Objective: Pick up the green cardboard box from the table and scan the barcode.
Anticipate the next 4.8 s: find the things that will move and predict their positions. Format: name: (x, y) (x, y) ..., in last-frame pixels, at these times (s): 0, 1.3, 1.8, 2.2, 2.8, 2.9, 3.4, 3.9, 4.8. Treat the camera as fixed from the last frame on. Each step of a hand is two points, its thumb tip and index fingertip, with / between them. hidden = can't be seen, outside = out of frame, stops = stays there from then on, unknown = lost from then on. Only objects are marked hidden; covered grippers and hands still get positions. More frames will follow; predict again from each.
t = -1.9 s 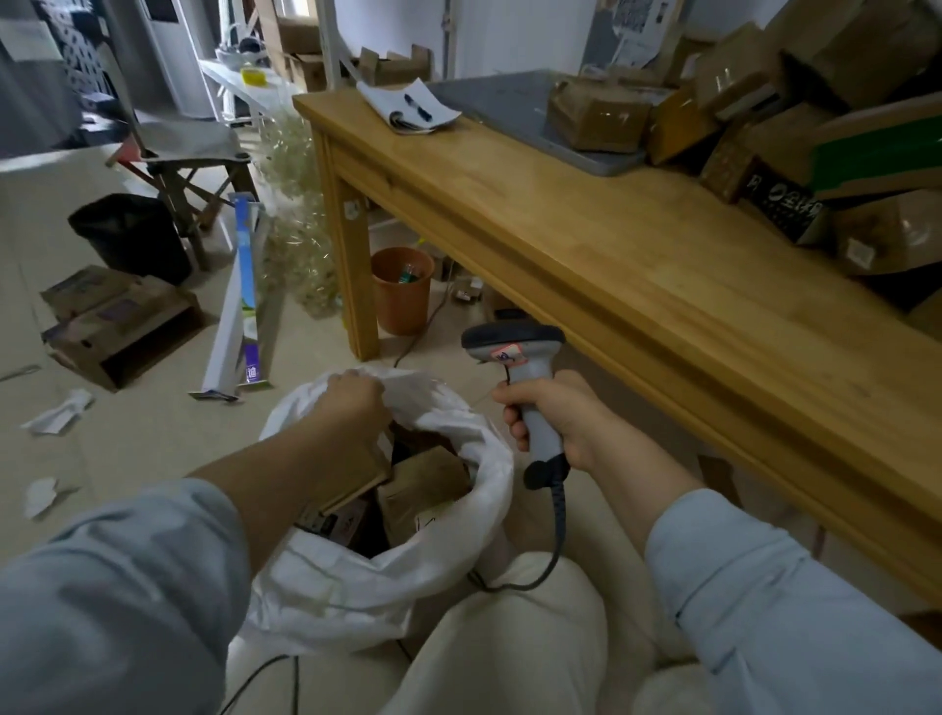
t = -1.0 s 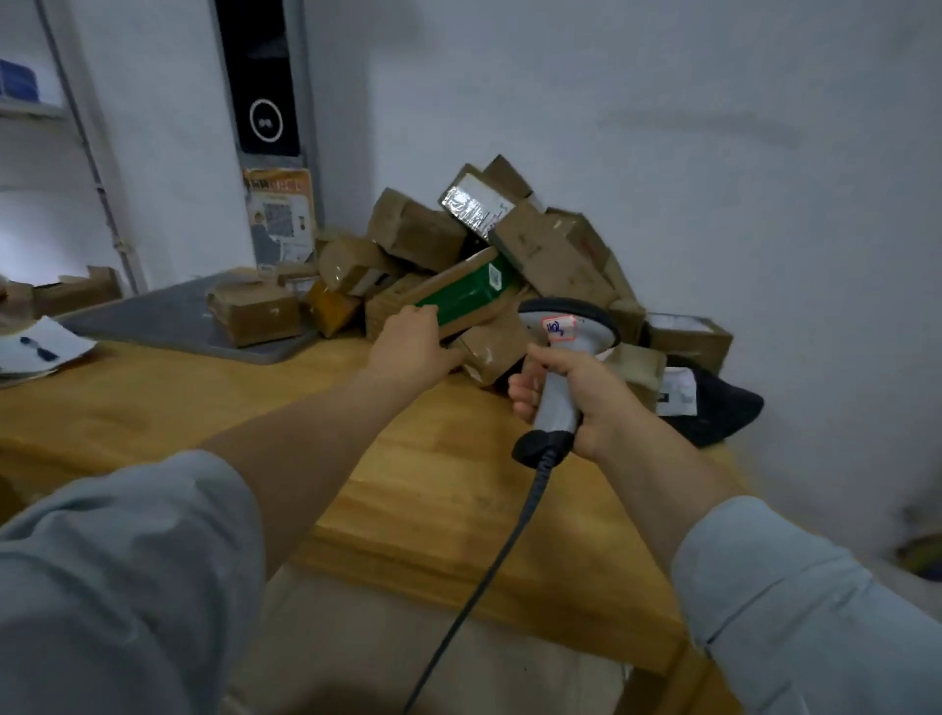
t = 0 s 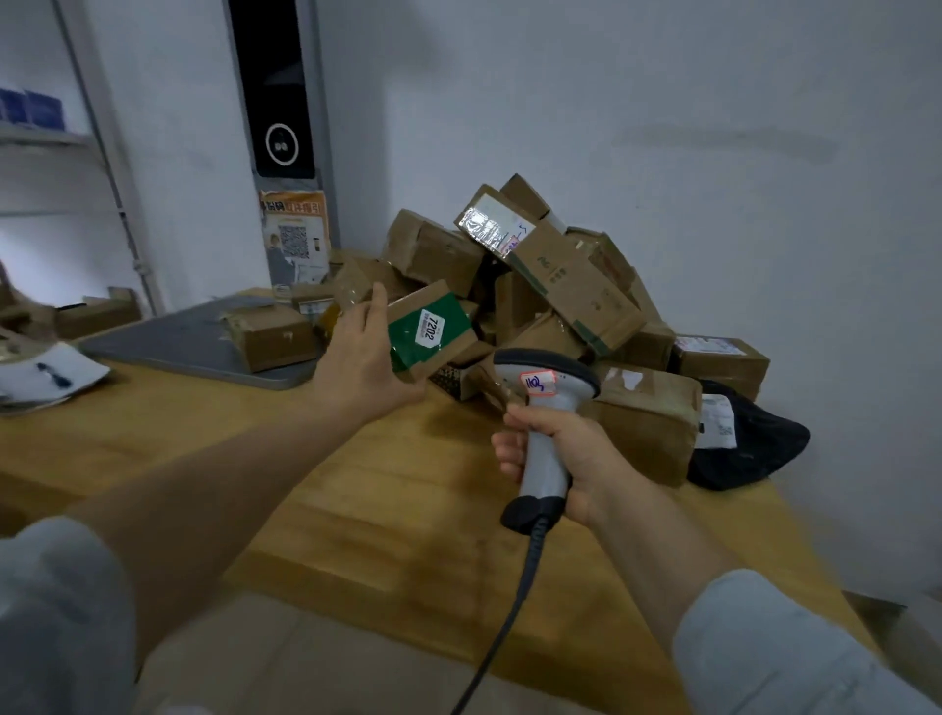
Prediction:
gray and black barcode scanner: (545, 425) (395, 585) (376, 579) (363, 583) (331, 585) (321, 599) outside outside outside
green and brown cardboard box: (415, 333) (298, 448) (281, 446) (272, 449) (243, 462) (216, 474) outside outside outside
left hand: (429, 382)/(375, 276) (243, 534)/(247, 376) (224, 529)/(231, 372) (214, 532)/(221, 373) (187, 543)/(190, 383) (163, 563)/(158, 395) outside outside outside
right hand: (500, 414)/(498, 424) (354, 629)/(383, 594) (335, 630)/(363, 582) (323, 628)/(346, 592) (282, 646)/(316, 591) (260, 656)/(298, 612) outside outside outside

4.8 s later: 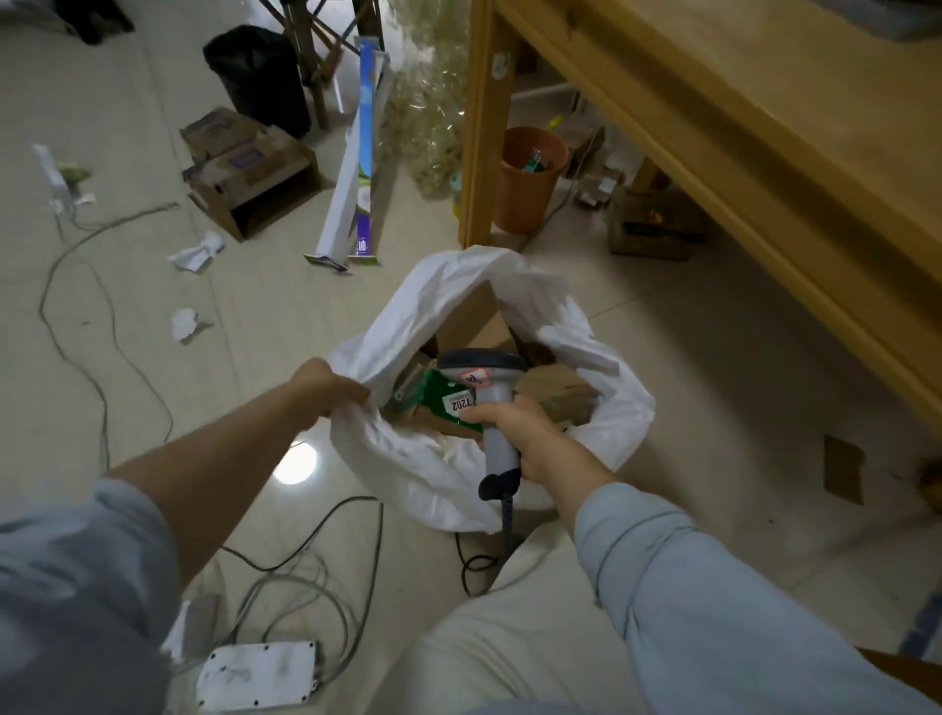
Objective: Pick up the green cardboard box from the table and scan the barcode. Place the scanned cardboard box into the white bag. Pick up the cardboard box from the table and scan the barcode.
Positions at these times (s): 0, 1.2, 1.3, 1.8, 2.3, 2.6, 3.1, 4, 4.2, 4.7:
gray and black barcode scanner: (493, 404) outside outside outside outside outside outside outside outside outside
large white bag: (486, 395) (551, 346) stops
left hand: (373, 398)/(341, 389) outside outside outside outside outside outside outside outside outside
right hand: (458, 418)/(470, 410) outside outside outside outside outside outside outside outside outside

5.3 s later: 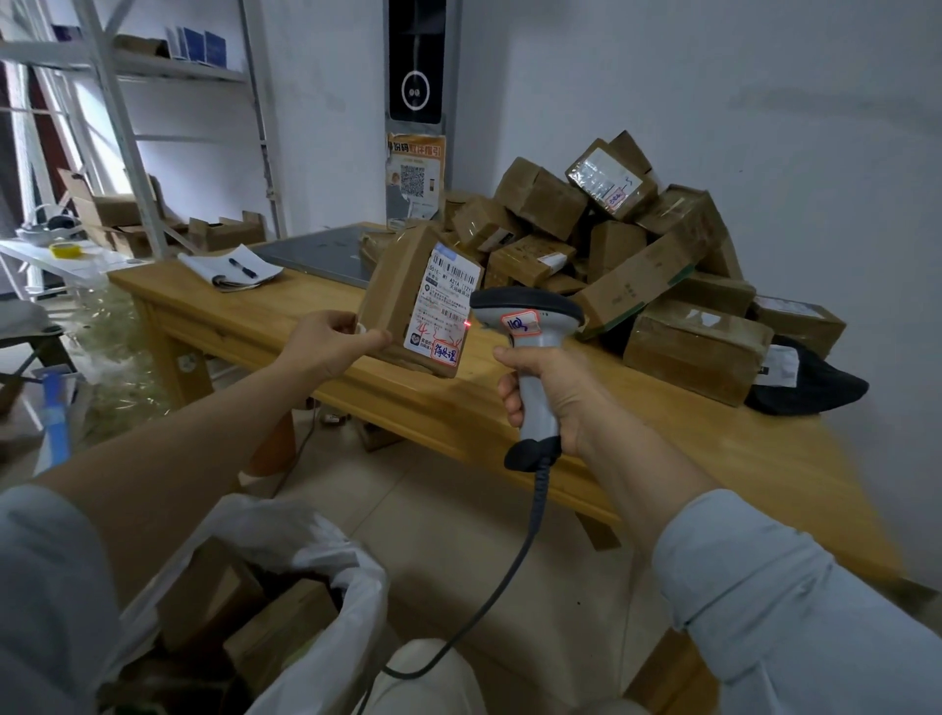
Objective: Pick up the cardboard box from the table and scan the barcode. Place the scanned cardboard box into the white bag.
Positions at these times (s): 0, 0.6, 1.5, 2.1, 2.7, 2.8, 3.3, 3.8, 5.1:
gray and black barcode scanner: (533, 364) (408, 491) (369, 538) (374, 491) (373, 496) (373, 495) (404, 426) (646, 309) (641, 351)
large white bag: (250, 616) (250, 616) (214, 614) (251, 575) (253, 568) (250, 571) (396, 505) stops
small cardboard box with red-marked white label: (421, 299) (253, 466) (249, 539) (289, 526) (324, 547) (322, 544) (327, 550) stops
long P&G cardboard box: (637, 280) (637, 280) (637, 280) (637, 280) (637, 280) (637, 280) (637, 280) (637, 280) (524, 294)
left hand: (392, 331)/(352, 313) (231, 477)/(196, 481) (255, 488)/(222, 514) (285, 479)/(265, 492) (301, 515)/(297, 516) (297, 508)/(293, 503) (342, 425)/(346, 391) (550, 324)/(529, 283) (504, 326)/(469, 304)
right hand: (487, 355)/(499, 370) (376, 512)/(378, 518) (347, 551)/(361, 553) (351, 501)/(361, 500) (351, 508)/(358, 503) (350, 509)/(358, 503) (370, 430)/(370, 431) (618, 287)/(610, 300) (616, 319)/(603, 333)

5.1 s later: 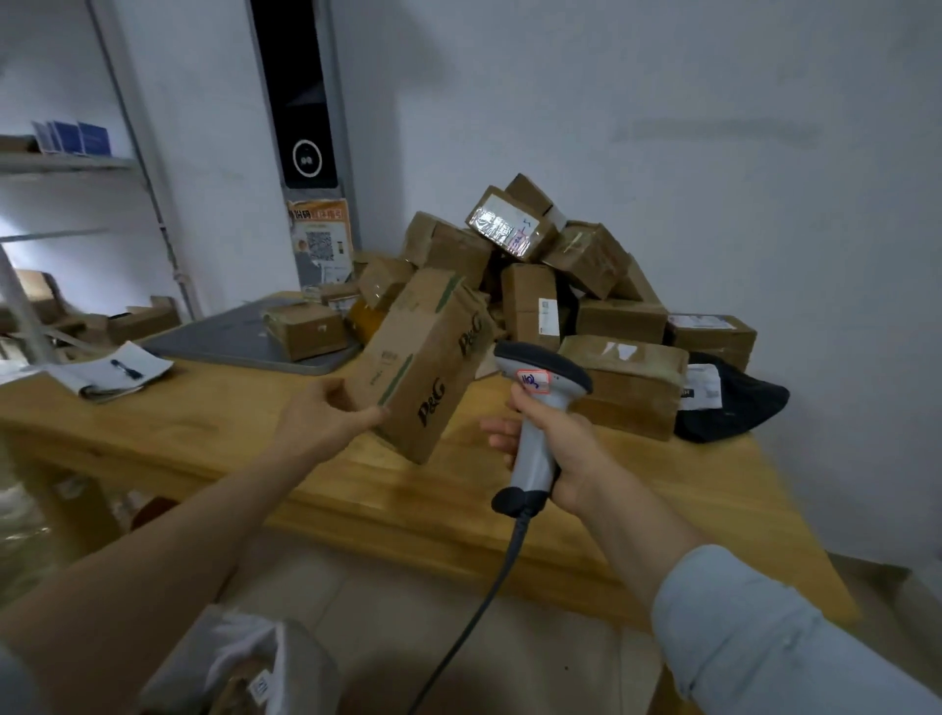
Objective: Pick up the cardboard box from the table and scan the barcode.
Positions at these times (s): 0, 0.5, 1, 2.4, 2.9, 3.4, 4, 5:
gray and black barcode scanner: (539, 417) (543, 445) (534, 427) (508, 455) (453, 429) (387, 425) (352, 431) (184, 570)
long P&G cardboard box: (419, 363) (415, 454) (426, 433) (421, 472) (323, 380) (269, 395) (247, 403) (110, 646)
left hand: (392, 408)/(356, 386) (373, 468)/(307, 413) (372, 513)/(345, 389) (466, 471)/(422, 452) (350, 433)/(308, 397) (277, 454)/(230, 407) (251, 463)/(206, 420) (12, 622)/(18, 689)
right hand: (504, 387)/(498, 402) (505, 422)/(509, 437) (505, 406)/(516, 421) (470, 430)/(475, 444) (408, 414)/(426, 436) (332, 433)/(356, 448) (297, 441)/(319, 453) (110, 635)/(154, 607)

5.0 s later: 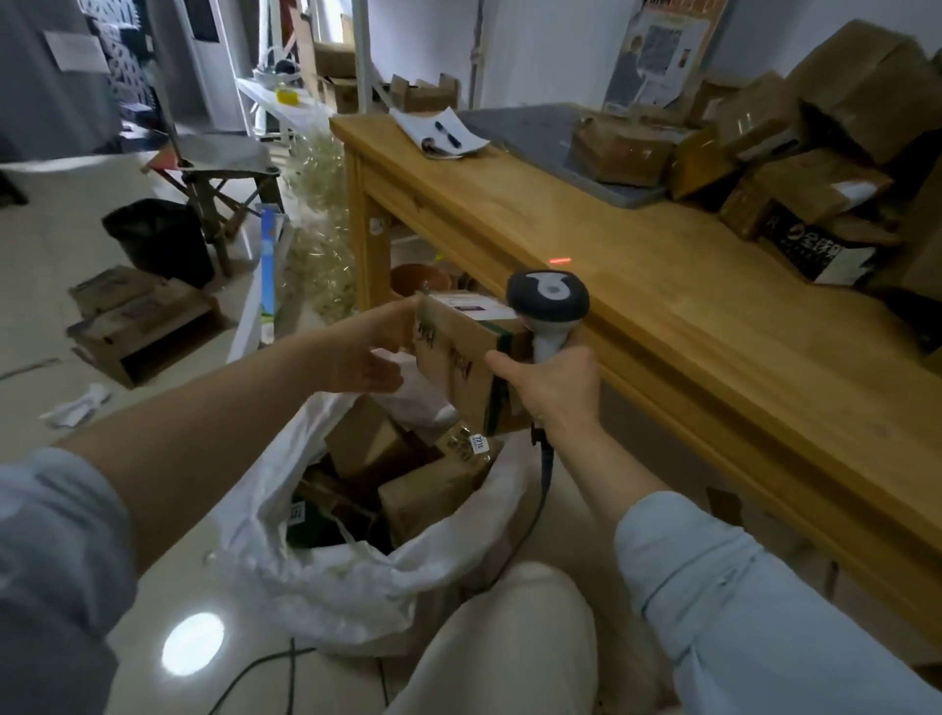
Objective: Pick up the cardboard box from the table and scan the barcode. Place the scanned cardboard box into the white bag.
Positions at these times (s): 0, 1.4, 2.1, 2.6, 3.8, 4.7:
gray and black barcode scanner: (549, 333) (444, 347) (371, 398) (452, 403) (767, 171) (760, 174)
large white bag: (375, 509) (358, 460) (365, 447) (367, 461) hidden hidden
long P&G cardboard box: (471, 361) (403, 384) (382, 402) hidden hidden hidden
small taped cardboard box: (623, 150) (623, 150) (623, 150) (623, 150) (618, 152) (606, 173)
left hand: (422, 308)/(410, 356) (287, 364)/(279, 362) (295, 365)/(291, 362) (367, 378)/(341, 348) (652, 157)/(643, 136) (655, 165)/(645, 152)
right hand: (487, 354)/(515, 351) (415, 371)/(452, 349) (366, 419)/(379, 403) (425, 395)/(431, 401) (731, 171)/(733, 176) (726, 174)/(727, 178)

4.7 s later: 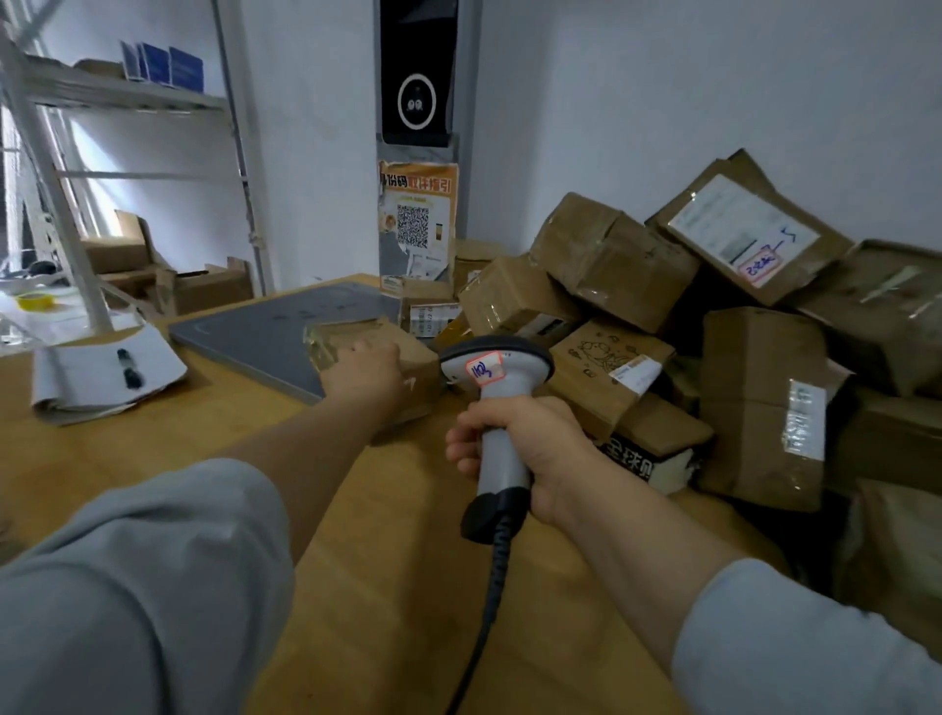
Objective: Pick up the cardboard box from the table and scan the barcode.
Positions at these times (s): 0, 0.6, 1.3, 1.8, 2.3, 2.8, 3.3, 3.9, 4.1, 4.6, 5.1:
gray and black barcode scanner: (502, 419) (653, 635) outside outside outside hidden hidden hidden hidden hidden outside
small taped cardboard box: (375, 369) (443, 537) (460, 618) (404, 609) (346, 606) (292, 553) (277, 529) (237, 529) (228, 528) (161, 564) outside
left hand: (399, 379)/(385, 362) (362, 589)/(380, 583) outside/(411, 614) (419, 690)/(345, 594) outside/(315, 612) outside outside outside outside outside outside
right hand: (453, 429)/(458, 433) (570, 643)/(565, 634) outside outside outside unknown

